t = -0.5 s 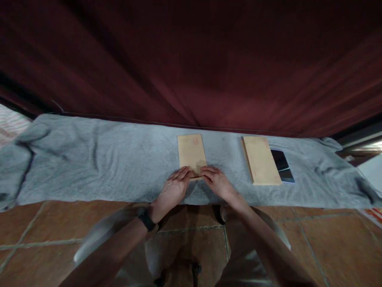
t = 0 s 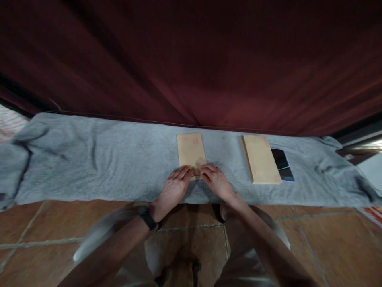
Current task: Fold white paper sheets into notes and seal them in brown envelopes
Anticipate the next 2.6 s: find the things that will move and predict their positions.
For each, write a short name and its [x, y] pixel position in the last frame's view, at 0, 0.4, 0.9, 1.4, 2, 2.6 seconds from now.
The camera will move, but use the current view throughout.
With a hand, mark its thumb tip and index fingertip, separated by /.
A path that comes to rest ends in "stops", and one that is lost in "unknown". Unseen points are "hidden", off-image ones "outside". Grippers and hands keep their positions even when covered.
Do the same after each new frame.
left hand: [187, 181]/[194, 172] [192, 188]/[199, 180] [200, 197]/[199, 183] [199, 200]/[199, 181] [194, 198]/[194, 181] [198, 199]/[195, 182]
right hand: [203, 175]/[199, 176] [203, 175]/[199, 175] [192, 189]/[188, 175] [199, 195]/[197, 178] [197, 193]/[196, 180] [200, 192]/[199, 179]

